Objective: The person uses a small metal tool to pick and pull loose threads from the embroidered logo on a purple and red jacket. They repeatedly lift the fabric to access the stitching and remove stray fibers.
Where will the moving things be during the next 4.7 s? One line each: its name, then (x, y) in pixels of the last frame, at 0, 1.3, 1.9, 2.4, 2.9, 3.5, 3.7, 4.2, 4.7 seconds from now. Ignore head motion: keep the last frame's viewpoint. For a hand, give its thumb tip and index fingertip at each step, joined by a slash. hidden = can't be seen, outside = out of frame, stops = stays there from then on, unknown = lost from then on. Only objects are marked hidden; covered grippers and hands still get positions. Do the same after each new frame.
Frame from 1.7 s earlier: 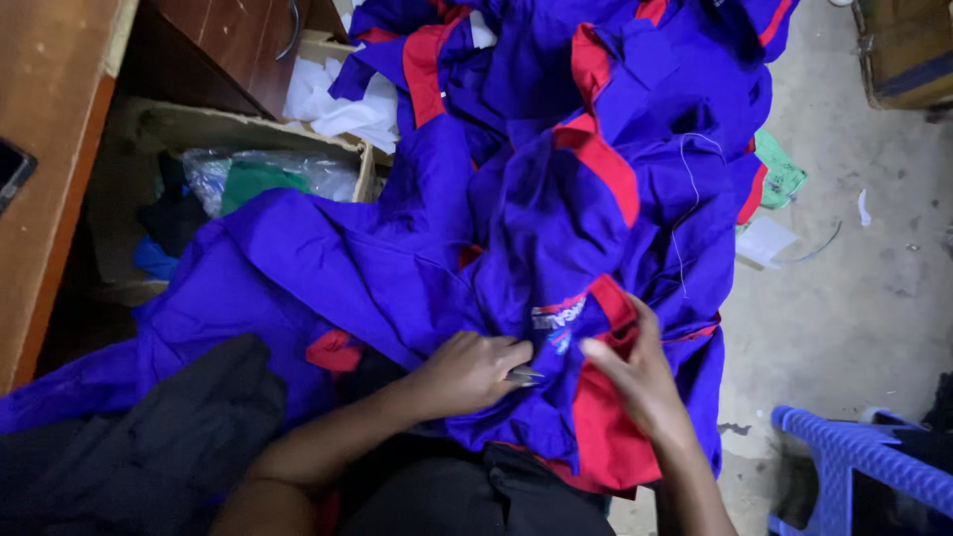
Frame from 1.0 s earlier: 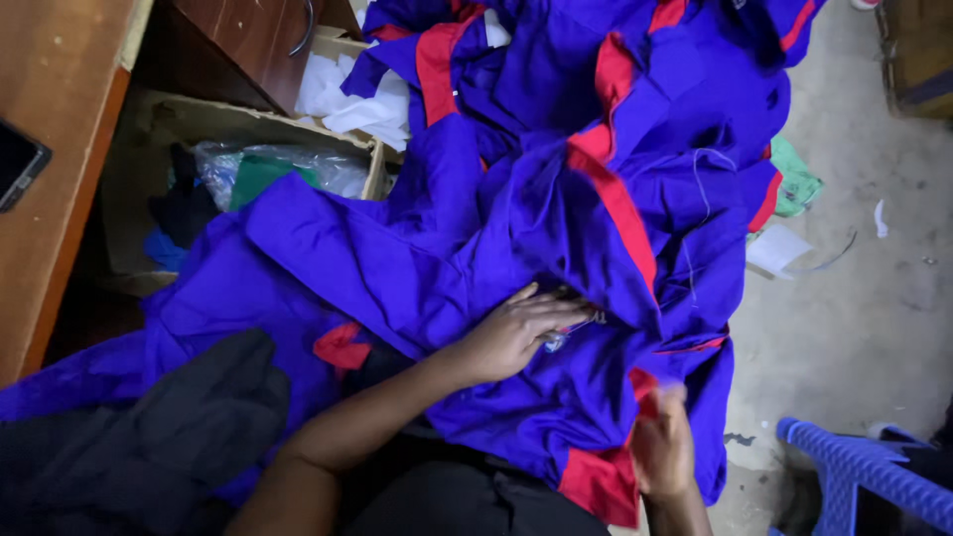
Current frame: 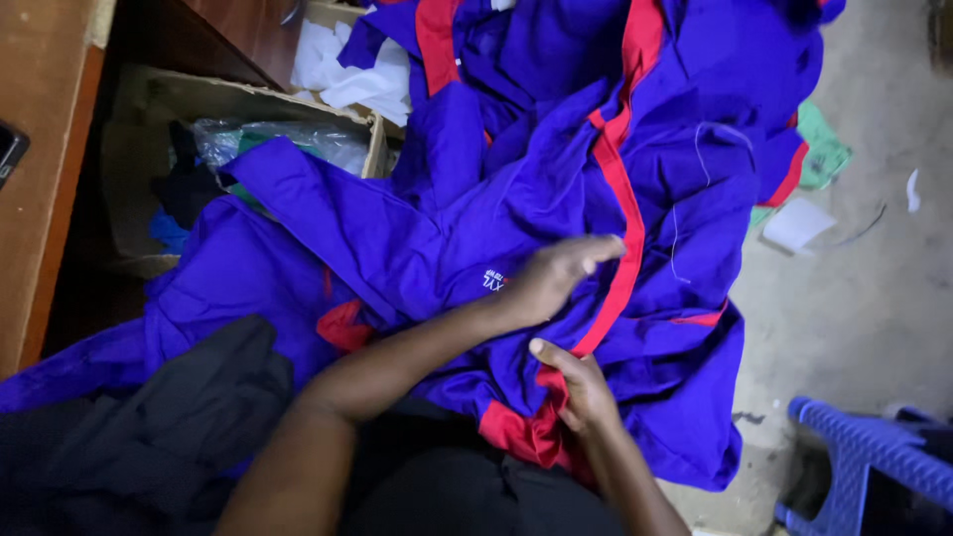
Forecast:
purple jacket with red trim and logo: (554, 223) (556, 253) stops
small pink-handled metal thread snips: hidden (503, 313) (502, 319) (515, 305) (527, 306) (529, 306) (528, 306) (530, 305) (536, 304)
left hand: (589, 275)/(616, 260) (509, 337)/(528, 316) (508, 342)/(522, 328) (528, 329)/(537, 310) (538, 327)/(548, 312) (537, 329)/(550, 308) (534, 331)/(548, 311) (537, 330)/(553, 311) (543, 325)/(556, 311)
right hand: (539, 360)/(557, 376) (573, 345)/(558, 330) (565, 346)/(557, 329) (562, 342)/(582, 314) (560, 342)/(578, 310) (561, 346)/(584, 313) (562, 345)/(585, 312) (555, 347)/(578, 314) (555, 349)/(579, 313)

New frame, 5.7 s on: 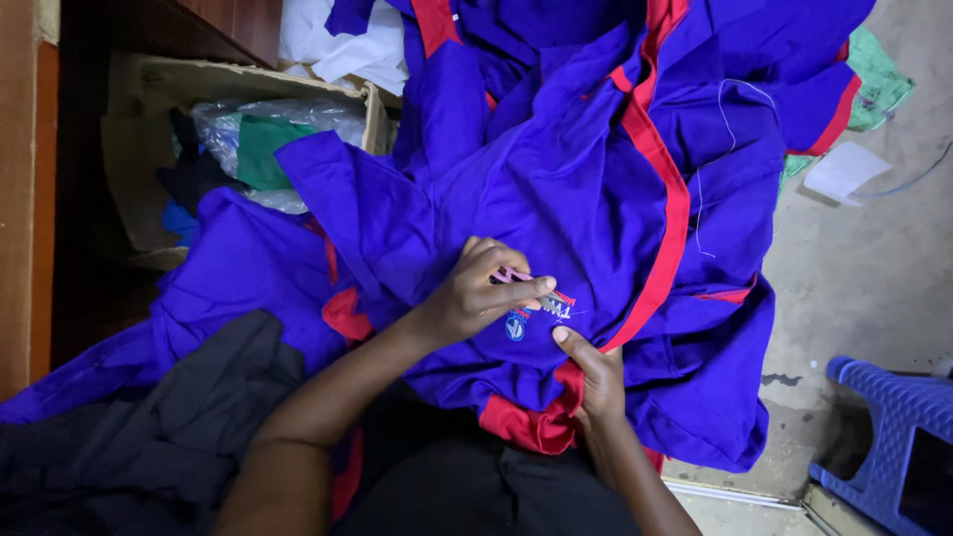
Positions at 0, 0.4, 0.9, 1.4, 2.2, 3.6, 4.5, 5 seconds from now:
small pink-handled metal thread snips: (530, 289) (535, 292) (514, 318) (513, 336) (507, 336) (517, 332) (511, 330) (509, 334)
left hand: (539, 313)/(553, 295) (545, 311)/(556, 299) (523, 340)/(522, 305) (529, 349)/(520, 317) (525, 348)/(516, 315) (534, 349)/(525, 319) (523, 347)/(514, 320) (522, 353)/(512, 323)
right hand: (552, 340)/(578, 307) (552, 341)/(579, 304) (567, 372)/(565, 323) (567, 389)/(560, 342) (566, 383)/(562, 335) (557, 370)/(554, 327) (562, 382)/(559, 342) (576, 388)/(568, 381)

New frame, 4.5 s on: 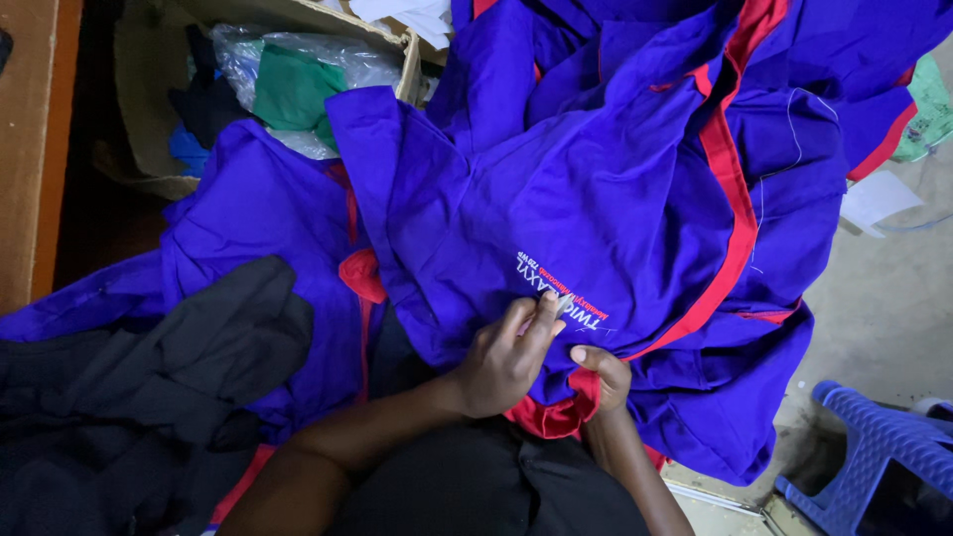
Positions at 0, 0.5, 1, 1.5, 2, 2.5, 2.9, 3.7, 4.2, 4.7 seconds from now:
small pink-handled metal thread snips: (552, 317) (552, 322) (552, 318) (547, 314) (509, 303) (507, 302) (520, 315) (529, 307) stops
left hand: (562, 336)/(558, 308) (563, 343)/(557, 311) (566, 336)/(562, 307) (562, 331)/(557, 306) (534, 320)/(529, 279) (518, 324)/(519, 286) (532, 330)/(526, 299) (542, 327)/(539, 293) stops
right hand: (574, 372)/(577, 332) (587, 381)/(581, 372) (587, 377)/(576, 374) (590, 376)/(585, 376) (583, 346)/(568, 312) (578, 333)/(560, 306) (587, 349)/(577, 301) (587, 349)/(579, 302) (586, 346)/(575, 302) (586, 347)/(571, 304)

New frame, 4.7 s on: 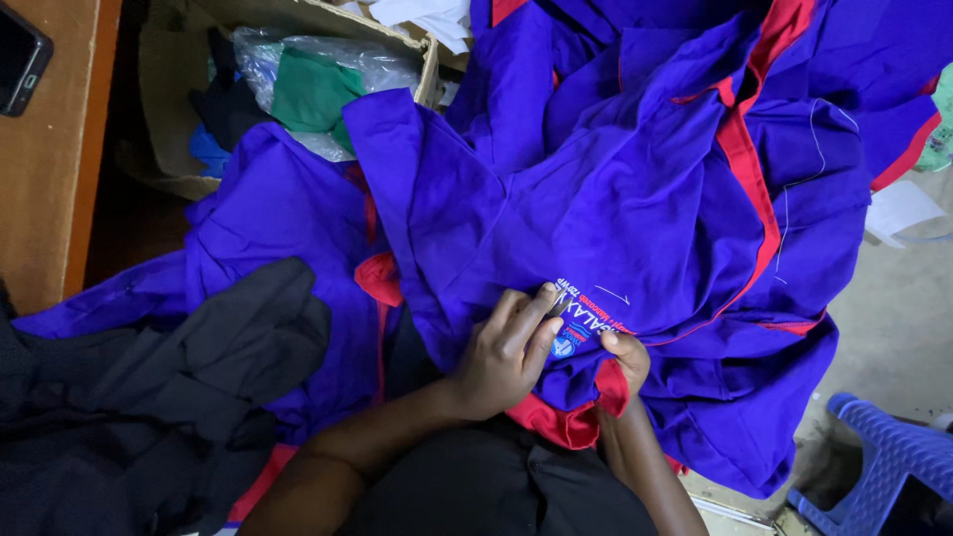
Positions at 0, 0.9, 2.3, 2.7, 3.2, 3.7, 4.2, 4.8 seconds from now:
small pink-handled metal thread snips: (549, 313) (546, 306) (524, 285) (524, 283) (520, 281) (521, 281) (524, 282) (562, 349)
left hand: (559, 333)/(558, 298) (560, 321)/(561, 295) (531, 303)/(548, 283) (532, 302)/(549, 283) (530, 301)/(547, 279) (528, 301)/(544, 280) (534, 297)/(548, 283) (580, 364)/(578, 328)
right hand: (602, 353)/(587, 309) (602, 346)/(591, 306) (603, 347)/(593, 301) (604, 347)/(592, 301) (606, 347)/(591, 302) (601, 353)/(587, 305) (602, 348)/(589, 300) (618, 361)/(602, 329)

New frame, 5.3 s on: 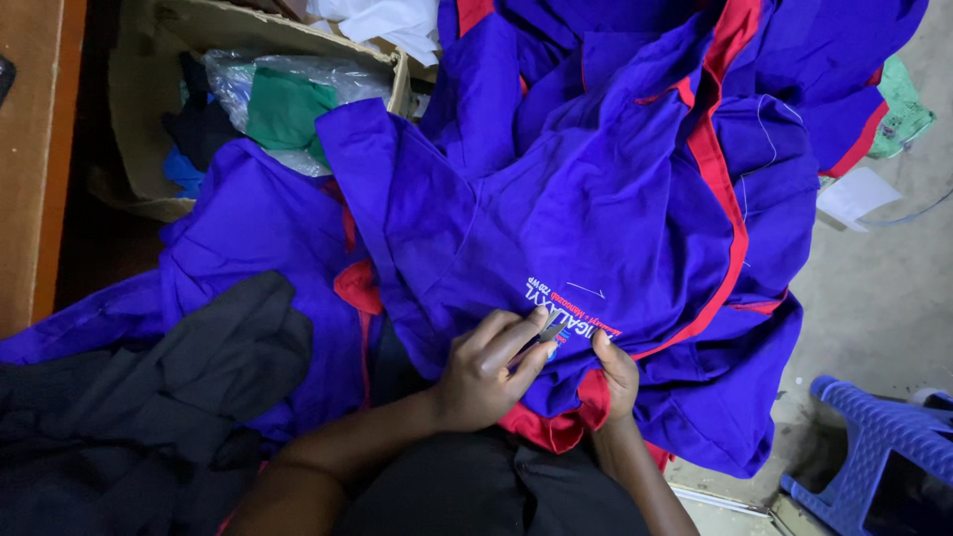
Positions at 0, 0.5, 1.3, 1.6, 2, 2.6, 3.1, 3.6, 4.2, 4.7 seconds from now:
left hand: (555, 350)/(553, 319) (553, 349)/(553, 318) (554, 351)/(556, 318) (551, 353)/(555, 318) (560, 355)/(558, 321) (562, 358)/(558, 325) (560, 356)/(556, 322) (560, 350)/(557, 320) (562, 351)/(558, 322) (571, 366)/(566, 330)

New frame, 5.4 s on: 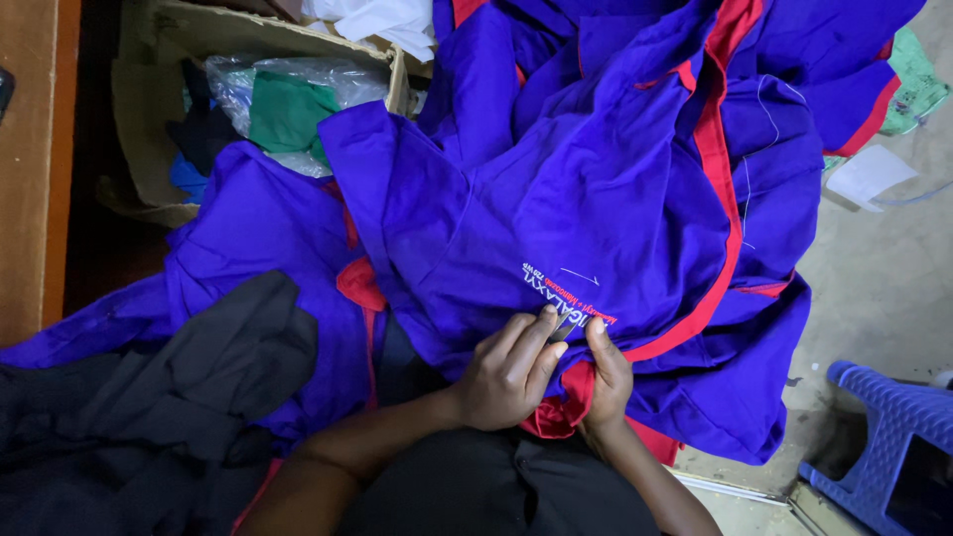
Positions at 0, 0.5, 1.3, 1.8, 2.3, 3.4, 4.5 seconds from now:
right hand: (607, 339)/(584, 321) (609, 337)/(585, 320) (617, 341)/(597, 322) (609, 353)/(605, 329) (610, 345)/(598, 323) (609, 344)/(595, 324) (611, 336)/(604, 308)

